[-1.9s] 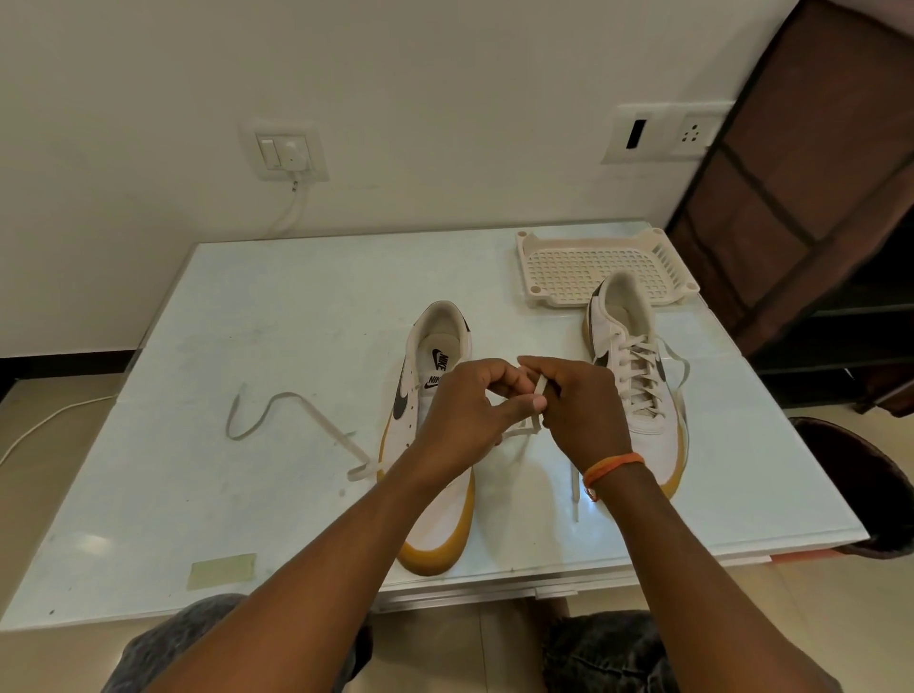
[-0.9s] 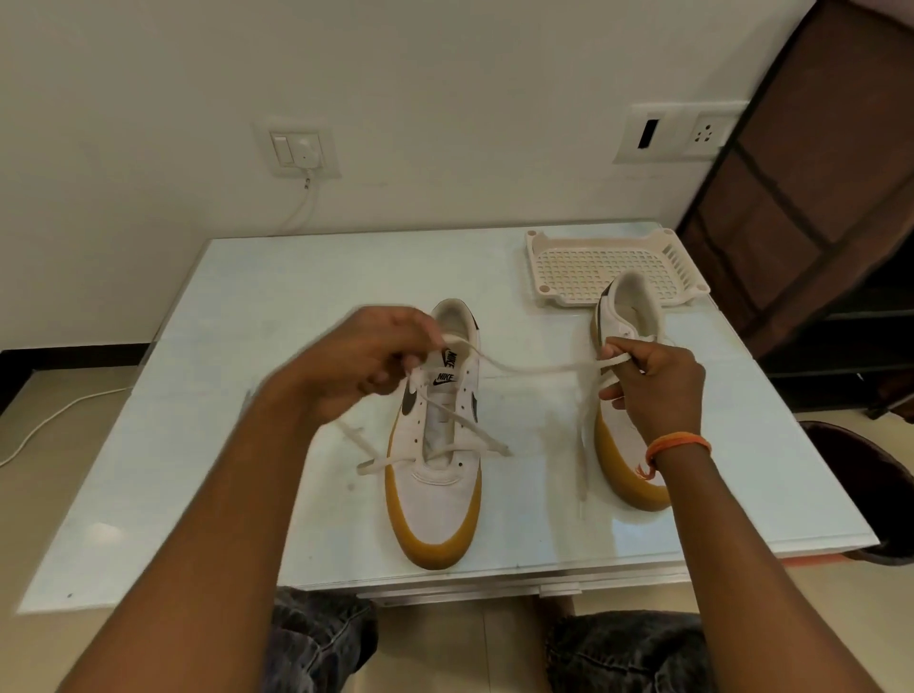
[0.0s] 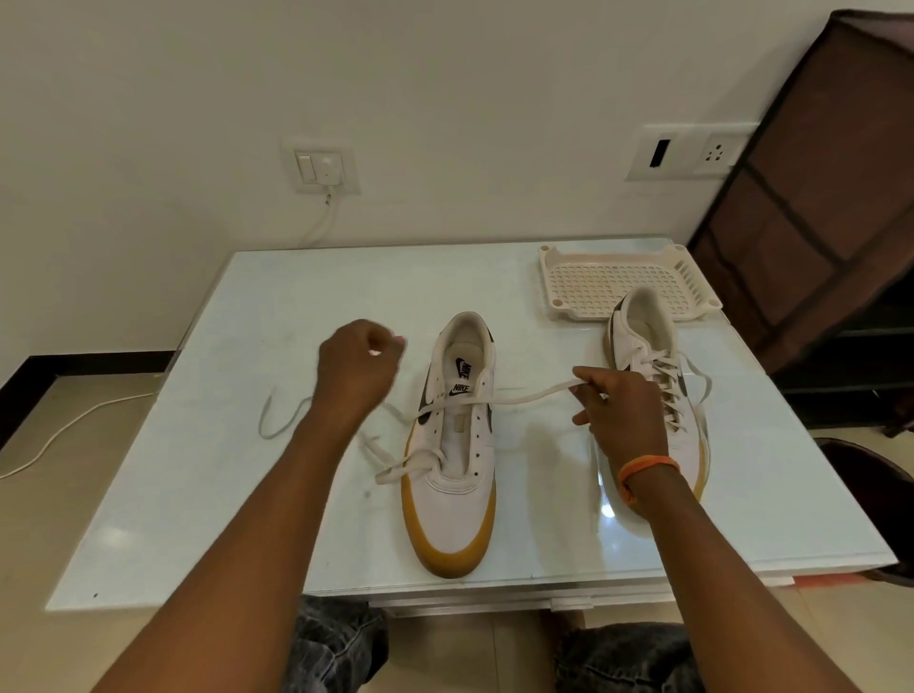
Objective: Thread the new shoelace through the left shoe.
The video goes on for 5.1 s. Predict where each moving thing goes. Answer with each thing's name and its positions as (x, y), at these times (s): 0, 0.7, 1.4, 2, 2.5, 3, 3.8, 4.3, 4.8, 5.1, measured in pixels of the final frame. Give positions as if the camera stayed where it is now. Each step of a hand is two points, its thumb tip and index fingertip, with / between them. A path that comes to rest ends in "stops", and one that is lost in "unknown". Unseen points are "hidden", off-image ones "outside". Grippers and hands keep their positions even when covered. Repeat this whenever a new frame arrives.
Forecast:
white shoelace: (423, 426) (439, 452) (420, 458) (420, 459) (418, 463) (366, 424) (379, 419) stops
left hand: (403, 338)/(398, 340) (481, 406)/(481, 401) (495, 353)/(497, 373) (467, 397)/(467, 404) (481, 409)/(478, 409) (455, 451)/(457, 444) (472, 465)/(478, 461) (473, 469)/(474, 458) (470, 472)/(469, 481) (474, 476)/(473, 481)
right hand: (577, 384)/(574, 367) (539, 383)/(533, 360) (511, 418)/(491, 346) (494, 404)/(490, 400) (490, 411)/(486, 413) (481, 463)/(487, 448) (486, 479)/(487, 451) (480, 482)/(490, 455) (483, 491)/(485, 474) (480, 476)/(482, 488)

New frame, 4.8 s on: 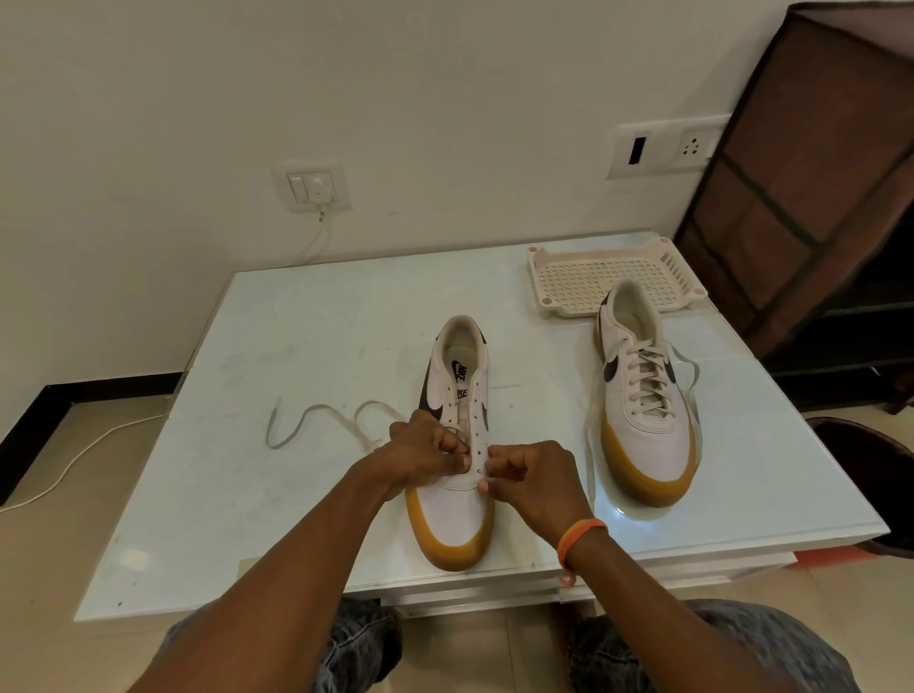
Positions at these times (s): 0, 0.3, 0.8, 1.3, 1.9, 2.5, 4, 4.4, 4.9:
white shoelace: (374, 423) (373, 423) (444, 455) (437, 450) (420, 460) (425, 462) (453, 466) (462, 479) (458, 479)
white Nike sneaker with gum sole: (456, 442) (456, 442) (456, 442) (452, 446) (443, 448) (438, 454) (422, 486) stops
left hand: (468, 467)/(467, 475) (472, 471)/(471, 475) (438, 419)/(444, 408) (472, 508)/(412, 465) (464, 513)/(451, 487) (466, 510)/(452, 485) (431, 477)/(410, 462) (419, 472)/(417, 483) (415, 471)/(421, 482)
right hand: (481, 484)/(482, 468) (477, 470)/(479, 482) (534, 456)/(534, 465) (574, 466)/(582, 452) (554, 462)/(553, 469) (482, 486)/(484, 464) (490, 482)/(491, 454) (538, 457)/(537, 460) (530, 464)/(527, 469)

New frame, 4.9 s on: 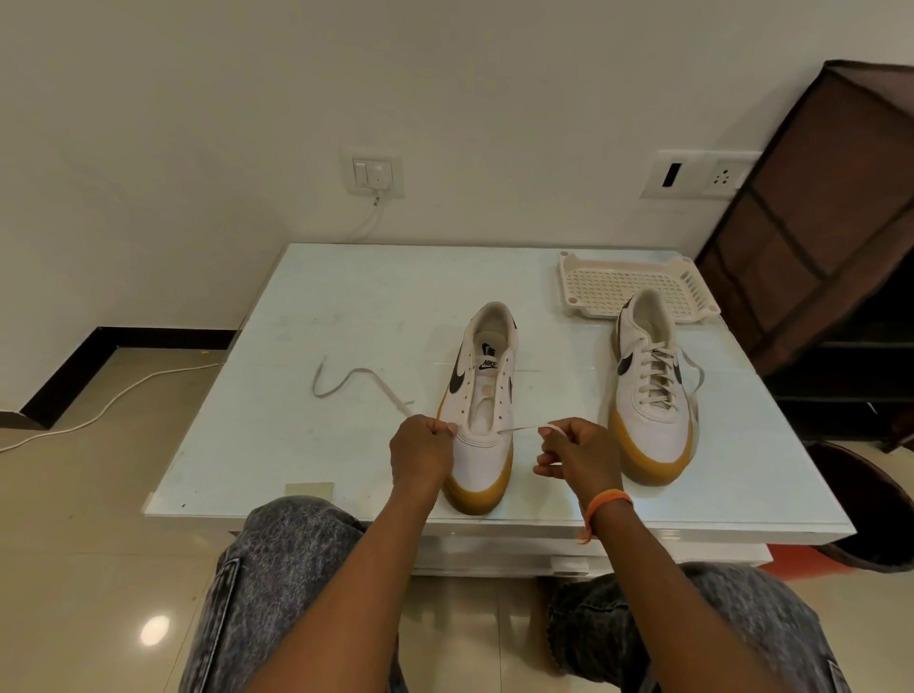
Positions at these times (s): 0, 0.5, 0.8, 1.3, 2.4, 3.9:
white shoelace: (483, 436) (478, 432) (476, 436) (476, 404) (565, 67) (472, 444)
left hand: (447, 424)/(450, 435) (404, 385)/(411, 393) (423, 385)/(420, 398) (445, 168)/(459, 178) unknown
right hand: (547, 430)/(543, 435) (572, 438)/(569, 435) (573, 411)/(566, 420) (609, 189)/(598, 235) unknown

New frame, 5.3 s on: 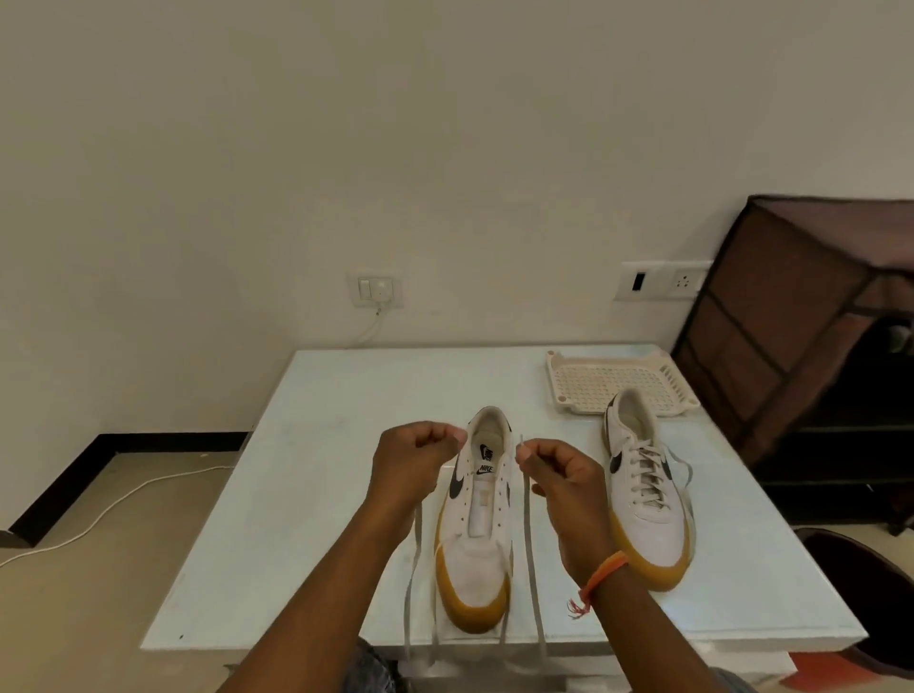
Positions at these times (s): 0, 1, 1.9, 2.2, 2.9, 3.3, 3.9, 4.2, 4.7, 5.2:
white shoelace: (478, 550) (541, 279) (479, 556) (479, 544) (466, 548) (466, 543) (457, 534) stops
left hand: (465, 423)/(471, 428) outside (447, 357)/(456, 352) (414, 465)/(426, 464) (454, 511)/(461, 504) (460, 515)/(461, 512) (420, 503)/(422, 504) (354, 463)/(359, 459) (465, 499)/(446, 524) (428, 480)/(426, 484)
right hand: (523, 448)/(521, 444) outside (557, 364)/(549, 363) (515, 487)/(514, 491) (475, 520)/(481, 524) (473, 519)/(475, 521) (470, 518)/(479, 519) stops

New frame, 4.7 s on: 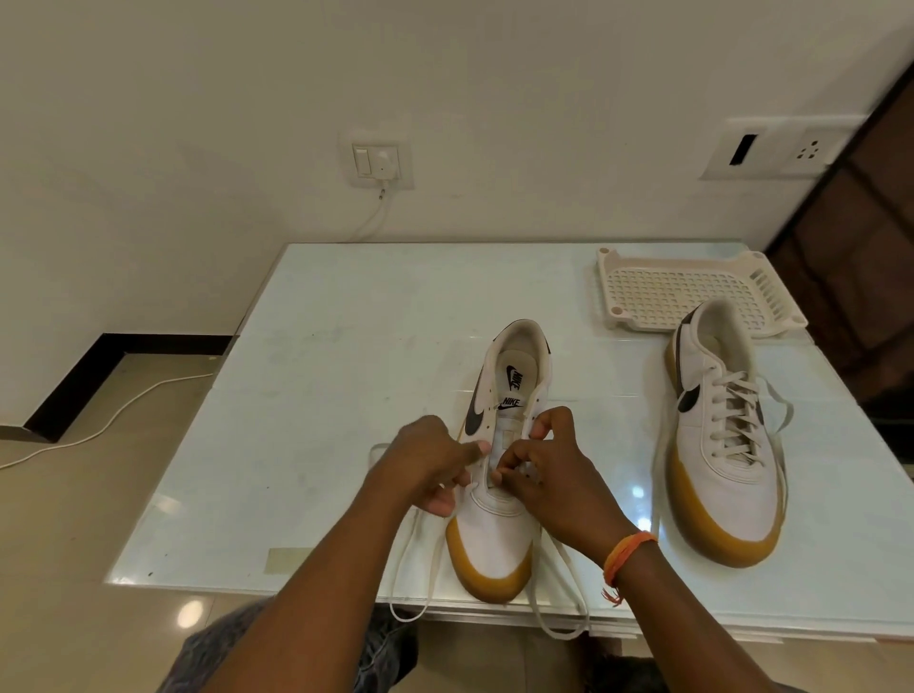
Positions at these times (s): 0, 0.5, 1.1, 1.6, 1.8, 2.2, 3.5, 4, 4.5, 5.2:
left hand: (483, 441)/(458, 469) (436, 415)/(434, 418) (444, 412)/(414, 441) (478, 454)/(468, 471) (474, 460)/(468, 468) (414, 413)/(410, 414) (462, 461)/(466, 450) (465, 456)/(459, 451) (474, 463)/(477, 451) (474, 451)/(467, 459)
right hand: (492, 470)/(503, 468) (493, 470)/(505, 466) (490, 470)/(502, 469) (491, 468)/(503, 465) (490, 468)/(504, 467) (493, 471)/(506, 469) (507, 485)/(520, 479) (518, 471)/(519, 459) (496, 487)/(504, 479) (500, 463)/(500, 474)

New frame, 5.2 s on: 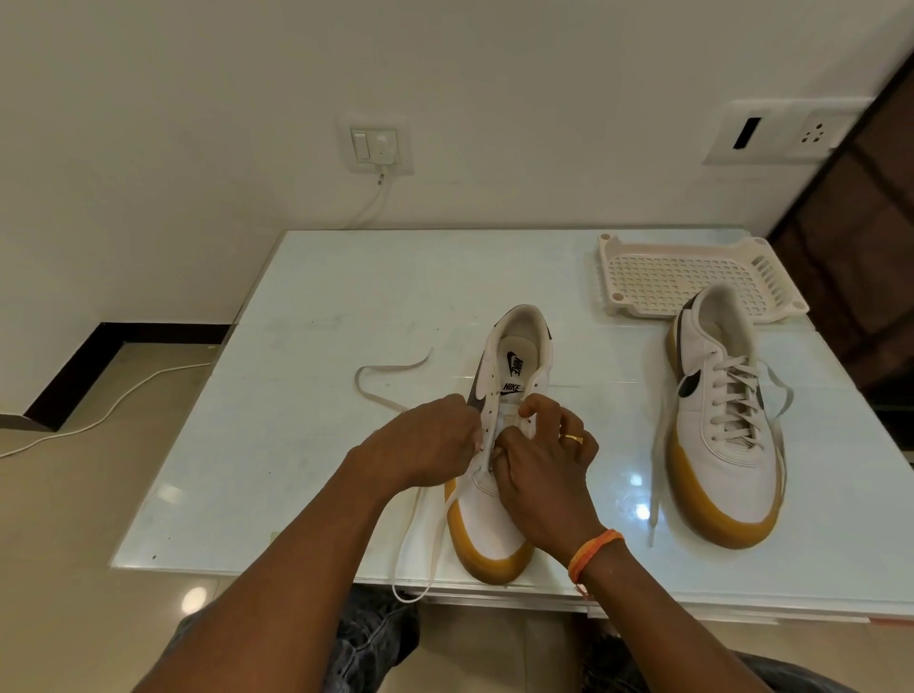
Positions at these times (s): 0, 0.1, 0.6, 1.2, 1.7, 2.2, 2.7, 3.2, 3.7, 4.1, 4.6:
white shoelace: (474, 474) (476, 473) (481, 466) (477, 467) (479, 465) (483, 470) (462, 504) (459, 456) (512, 408) (505, 398) (533, 386)
left hand: (474, 435)/(468, 444) (468, 438)/(459, 455) (481, 429)/(458, 446) (480, 444)/(473, 441) (471, 425)/(464, 441) (479, 460)/(451, 463) (466, 483)/(467, 503) (465, 372)/(494, 385) (482, 355)/(499, 359) (448, 369)/(453, 385) (515, 378)/(529, 374)
right hand: (501, 447)/(501, 458) (501, 448)/(500, 459) (529, 419)/(515, 408) (492, 450)/(496, 444) (517, 435)/(502, 445) (508, 453)/(495, 434) (476, 526)/(473, 476) (495, 550)/(497, 499) (565, 413)/(548, 459) (639, 376)/(626, 406) (606, 390)/(590, 420)

